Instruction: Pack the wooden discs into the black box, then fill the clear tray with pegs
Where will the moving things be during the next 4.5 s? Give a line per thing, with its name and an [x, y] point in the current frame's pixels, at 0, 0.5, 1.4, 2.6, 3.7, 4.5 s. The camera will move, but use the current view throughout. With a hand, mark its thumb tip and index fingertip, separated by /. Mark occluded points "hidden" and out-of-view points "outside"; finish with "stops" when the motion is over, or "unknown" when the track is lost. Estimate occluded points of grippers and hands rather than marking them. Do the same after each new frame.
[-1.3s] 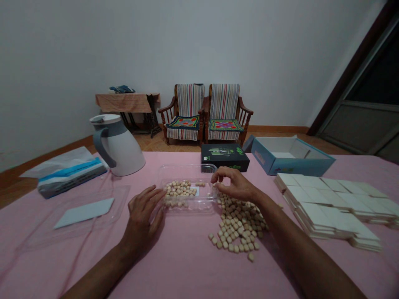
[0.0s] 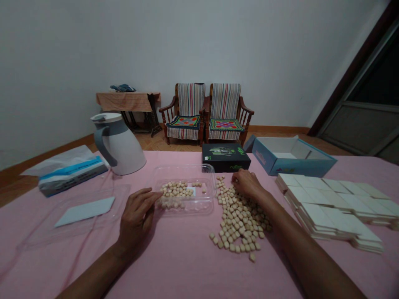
small wooden peg: hidden hidden hidden [240, 176] [209, 190] [204, 189]
right hand: [235, 181]/[234, 182] [237, 184]/[235, 184] [216, 191]/[211, 192] [240, 176]/[235, 175] [213, 191]/[209, 192] [216, 187]/[211, 188]

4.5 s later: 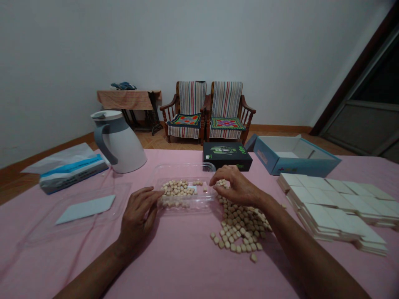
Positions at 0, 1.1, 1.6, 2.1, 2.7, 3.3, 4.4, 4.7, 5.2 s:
small wooden peg: hidden [234, 184] [221, 175] [211, 189] hidden hidden hidden hidden hidden
small wooden peg: hidden hidden hidden hidden hidden [229, 186] [209, 191] [210, 192] hidden
right hand: [217, 187]/[212, 188] [236, 183]/[233, 185] [224, 176]/[221, 176] [217, 191]/[211, 193] [227, 178]/[222, 180] [233, 186]/[229, 186] [218, 192]/[209, 191] [218, 193]/[208, 193] [221, 181]/[213, 182]

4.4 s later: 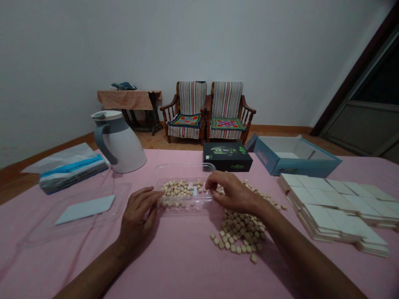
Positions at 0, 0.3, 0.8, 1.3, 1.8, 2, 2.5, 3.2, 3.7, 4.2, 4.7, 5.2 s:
small wooden peg: hidden hidden hidden hidden [227, 178] [218, 176] [210, 189] hidden hidden hidden hidden hidden
small wooden peg: hidden hidden hidden hidden hidden hidden hidden hidden [228, 183] [212, 184] hidden hidden
right hand: [218, 192]/[209, 192] [218, 193]/[208, 194] [221, 182]/[213, 182] [227, 181]/[221, 176] [231, 178]/[226, 178] [222, 178]/[216, 175] [218, 190]/[210, 190] [228, 185]/[220, 185] [233, 182]/[228, 183] [219, 187]/[212, 186] [221, 187]/[212, 187] [229, 184]/[224, 185]

